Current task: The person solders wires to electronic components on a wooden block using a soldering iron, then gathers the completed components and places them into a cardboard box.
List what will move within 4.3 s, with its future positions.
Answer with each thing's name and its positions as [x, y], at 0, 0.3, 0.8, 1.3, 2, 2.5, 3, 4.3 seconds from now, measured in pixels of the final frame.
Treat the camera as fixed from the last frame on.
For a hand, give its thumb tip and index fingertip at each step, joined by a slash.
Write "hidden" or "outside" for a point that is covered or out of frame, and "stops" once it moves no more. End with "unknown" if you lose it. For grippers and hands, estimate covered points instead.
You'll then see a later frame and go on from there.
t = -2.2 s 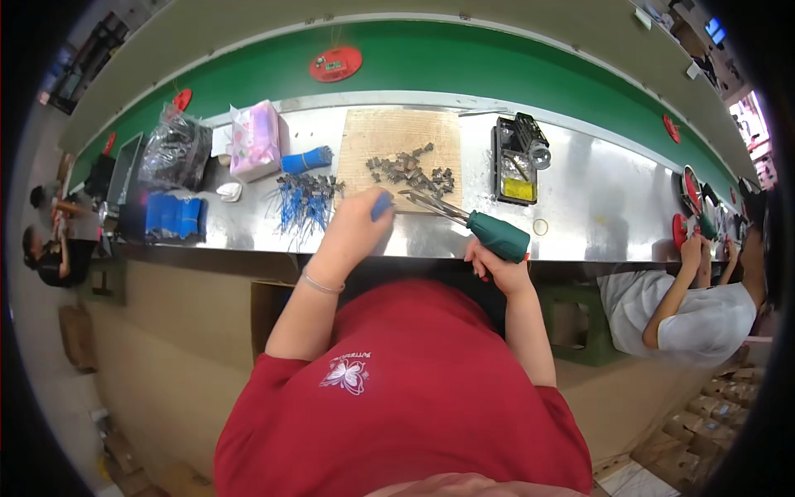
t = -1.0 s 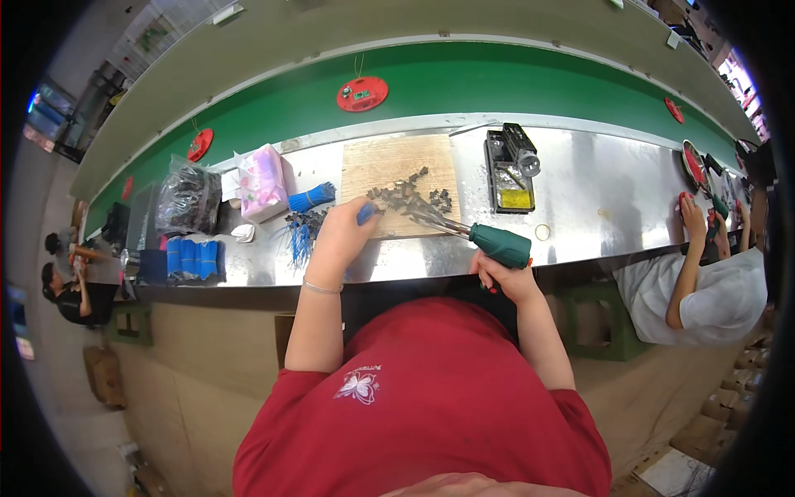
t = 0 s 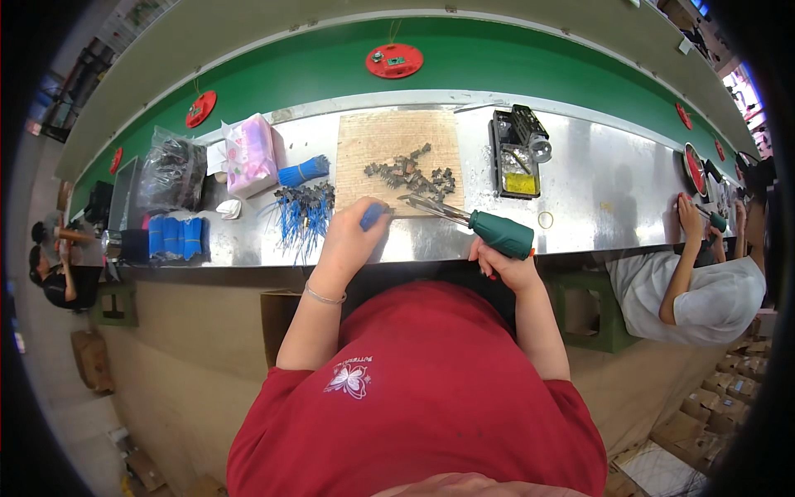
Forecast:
green soldering gun: [499, 232] [495, 238] [493, 242] [490, 244] stops
left hand: [388, 216]/[381, 208] [376, 217]/[373, 216] [381, 223]/[381, 225] stops
right hand: [477, 245]/[478, 254] [475, 251]/[474, 248] [473, 254]/[471, 252] stops

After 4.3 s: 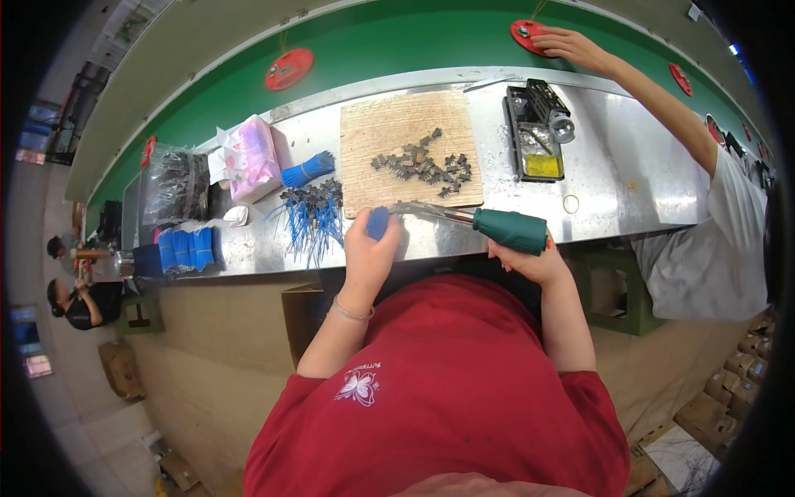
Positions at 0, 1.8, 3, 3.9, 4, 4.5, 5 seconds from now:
green soldering gun: [508, 230] [518, 225] [516, 224] [523, 213] stops
small bunch of blue wires: [378, 222] hidden [325, 228] [333, 185] [356, 169] [368, 203] [375, 216]
right hand: [489, 247]/[489, 238] [497, 245]/[496, 236] [496, 242]/[493, 231] [501, 230]/[500, 235] stops

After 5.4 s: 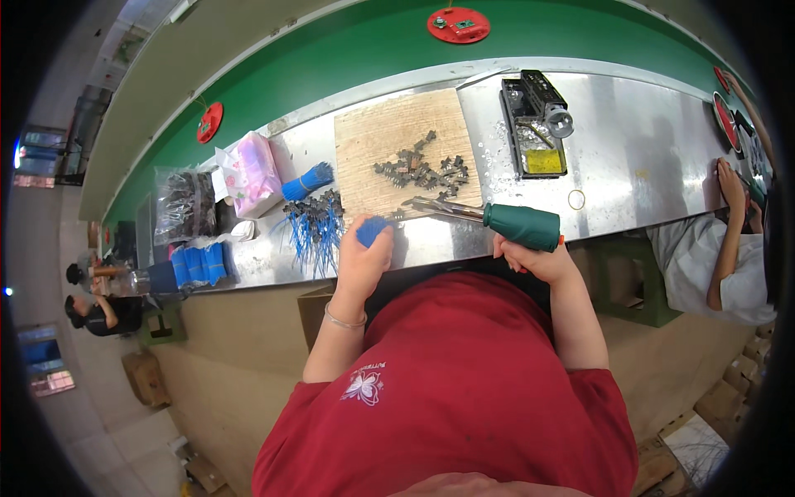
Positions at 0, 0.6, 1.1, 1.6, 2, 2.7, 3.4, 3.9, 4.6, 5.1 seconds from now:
green soldering gun: [520, 225] [518, 232] [518, 232] [515, 233] [511, 235] stops

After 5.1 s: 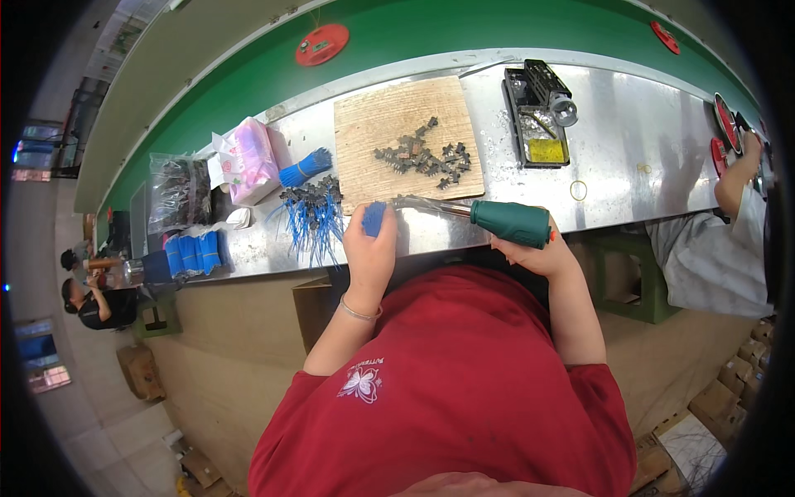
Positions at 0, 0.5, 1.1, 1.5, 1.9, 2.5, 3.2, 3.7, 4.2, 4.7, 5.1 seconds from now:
green soldering gun: [509, 222] [509, 221] [509, 221] [507, 222] [513, 220] [517, 216] [541, 197] [543, 201] [547, 200] [544, 199] [550, 196]
small bunch of blue wires: [373, 219] [376, 218] [378, 218] [379, 217] [379, 216] [383, 216] [398, 200] [346, 176] [397, 166] [389, 175] [394, 202]
left hand: [390, 208]/[388, 212] [394, 212]/[392, 216] [396, 212]/[393, 218] [396, 212]/[393, 217] [397, 212]/[394, 218] [397, 207]/[394, 214] [409, 198]/[397, 194] [350, 184]/[340, 183] [399, 172]/[399, 154] [399, 177]/[396, 160] [403, 204]/[400, 191]
right hand: [492, 244]/[489, 225] [492, 244]/[490, 228] [492, 242]/[490, 227] [491, 243]/[489, 227] [494, 239]/[495, 224] [499, 237]/[497, 224] [525, 213]/[519, 227] [528, 216]/[522, 226] [531, 213]/[525, 220] [529, 214]/[523, 222] [536, 211]/[525, 213]

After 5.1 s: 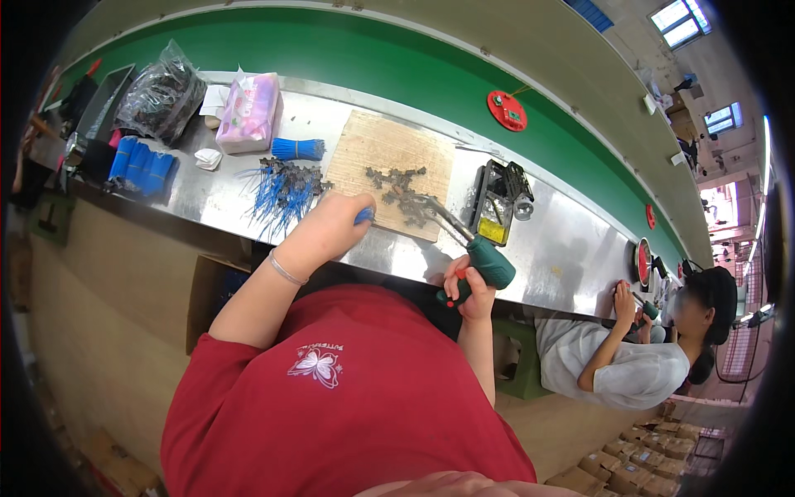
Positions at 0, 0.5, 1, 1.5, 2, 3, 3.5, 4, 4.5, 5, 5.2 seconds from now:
green soldering gun: [489, 262] [542, 252] [542, 245] [542, 245] [540, 245] [546, 241] [551, 248] [552, 250] [554, 246] [555, 248] [560, 267]
small bunch of blue wires: [363, 216] [365, 220] [123, 190] [271, 188] [326, 234] [354, 265] [346, 296] [350, 294] [353, 291] [373, 278] [360, 272]
left hand: [370, 221]/[372, 210] [376, 226]/[374, 209] [143, 186]/[141, 175] [292, 183]/[288, 176] [333, 224]/[334, 211] [362, 260]/[369, 247] [355, 305]/[352, 299] [376, 298]/[376, 288] [363, 299]/[359, 293] [384, 285]/[390, 269] [369, 277]/[370, 268]
right hand: [469, 270]/[459, 269] [546, 250]/[532, 257] [620, 358]/[618, 352] [593, 299]/[598, 288] [526, 268]/[542, 261] [531, 262]/[542, 258] [535, 270]/[543, 265] [538, 272]/[546, 267] [538, 267]/[545, 262] [537, 267]/[548, 262] [538, 285]/[550, 278]

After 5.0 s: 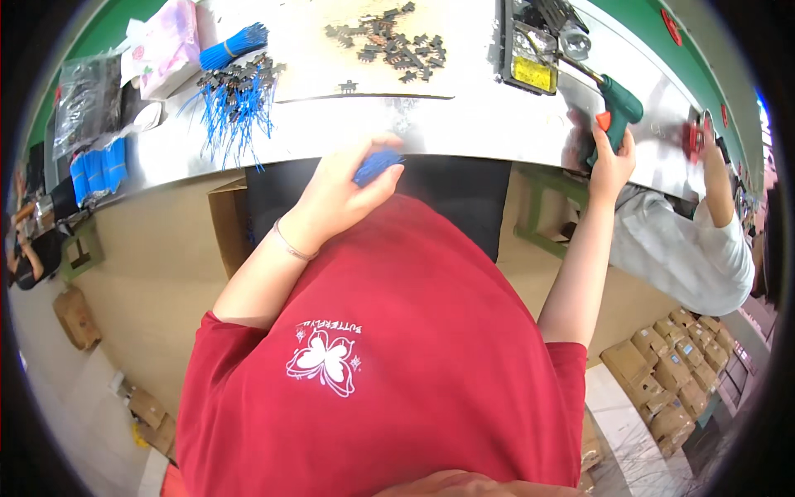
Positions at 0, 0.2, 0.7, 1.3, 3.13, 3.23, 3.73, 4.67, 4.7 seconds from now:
green soldering gun: [620, 102] [631, 130] [566, 193] [479, 205] [483, 195] stops
small bunch of blue wires: [376, 165] [359, 162] [336, 134] [325, 113] [333, 111] stops
left hand: [393, 171]/[397, 148] [372, 165]/[370, 153] [354, 133]/[347, 132] [345, 107]/[339, 116] [349, 106]/[341, 118] [348, 106]/[341, 118] [349, 106]/[340, 120] stops
right hand: [598, 124]/[611, 118] [602, 148]/[616, 140] [531, 229]/[534, 195] [440, 205]/[436, 197] stops

